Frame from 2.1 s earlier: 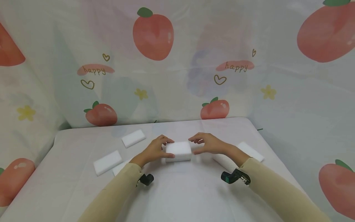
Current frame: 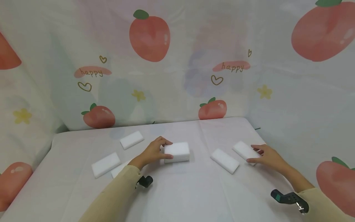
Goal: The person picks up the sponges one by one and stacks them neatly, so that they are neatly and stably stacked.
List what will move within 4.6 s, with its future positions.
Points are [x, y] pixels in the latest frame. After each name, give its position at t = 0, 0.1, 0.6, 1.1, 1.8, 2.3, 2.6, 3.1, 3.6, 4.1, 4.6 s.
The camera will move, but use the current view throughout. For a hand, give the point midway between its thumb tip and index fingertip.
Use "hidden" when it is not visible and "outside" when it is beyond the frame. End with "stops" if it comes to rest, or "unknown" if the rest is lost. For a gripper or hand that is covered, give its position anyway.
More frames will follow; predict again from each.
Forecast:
white rectangular sponge: [246, 152] [246, 152] [246, 152] [246, 152] [246, 152] [245, 149] [243, 146] [239, 144] [232, 139] [223, 136] [212, 132]
right hand: [256, 154] [256, 154] [256, 155] [255, 155] [255, 154] [253, 151] [252, 148] [247, 146] [240, 141] [232, 137] [222, 134]

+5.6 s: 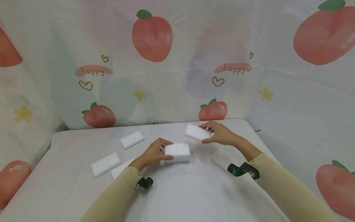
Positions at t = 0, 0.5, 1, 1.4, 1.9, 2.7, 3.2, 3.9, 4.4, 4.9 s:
white rectangular sponge: [199, 133] [193, 134] [187, 137] [182, 139] [178, 143] [177, 146] stops
right hand: [207, 134] [201, 135] [195, 138] [191, 140] [187, 142] [185, 146] stops

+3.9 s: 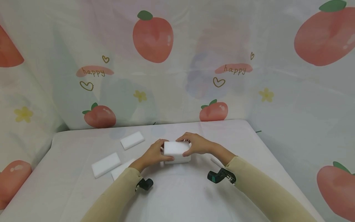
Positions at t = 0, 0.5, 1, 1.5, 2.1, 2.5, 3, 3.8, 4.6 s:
white rectangular sponge: [217, 162] [217, 162] [217, 162] [217, 162] [217, 162] [217, 162] [217, 162] [230, 165] [228, 164]
right hand: [186, 148] [186, 148] [186, 149] [190, 147] [209, 144] [221, 146] [231, 154] [233, 163] [233, 164]

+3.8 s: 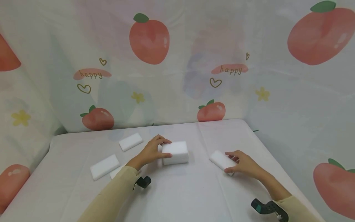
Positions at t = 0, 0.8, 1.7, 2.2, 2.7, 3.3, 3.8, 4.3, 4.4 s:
white rectangular sponge: [223, 162] [222, 162] [222, 162] [221, 161] [220, 158] [215, 151] [208, 144] [202, 139] [201, 138]
right hand: [231, 162] [231, 164] [231, 163] [230, 162] [228, 158] [225, 153] [221, 147] [216, 142] [215, 141]

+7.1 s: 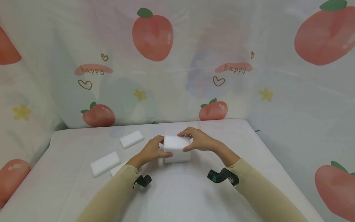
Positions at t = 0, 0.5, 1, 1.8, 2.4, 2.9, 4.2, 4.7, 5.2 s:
white rectangular sponge: [116, 170] [116, 170] [116, 170] [116, 170] [116, 170] [116, 170] [125, 169] stops
left hand: [177, 148] [177, 148] [177, 146] [177, 144] [173, 144] [146, 153] [127, 173] stops

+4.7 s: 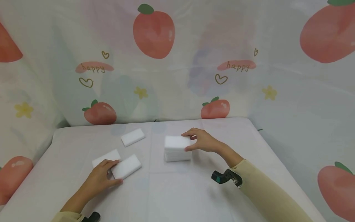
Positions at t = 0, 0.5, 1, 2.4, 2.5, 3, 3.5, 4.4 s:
white rectangular sponge: [126, 167] [126, 166] [127, 163] [134, 149] [135, 148] [140, 143] [146, 139] [159, 136]
left hand: [128, 170] [128, 169] [129, 166] [136, 152] [137, 151] [142, 145] [147, 141] [160, 138]

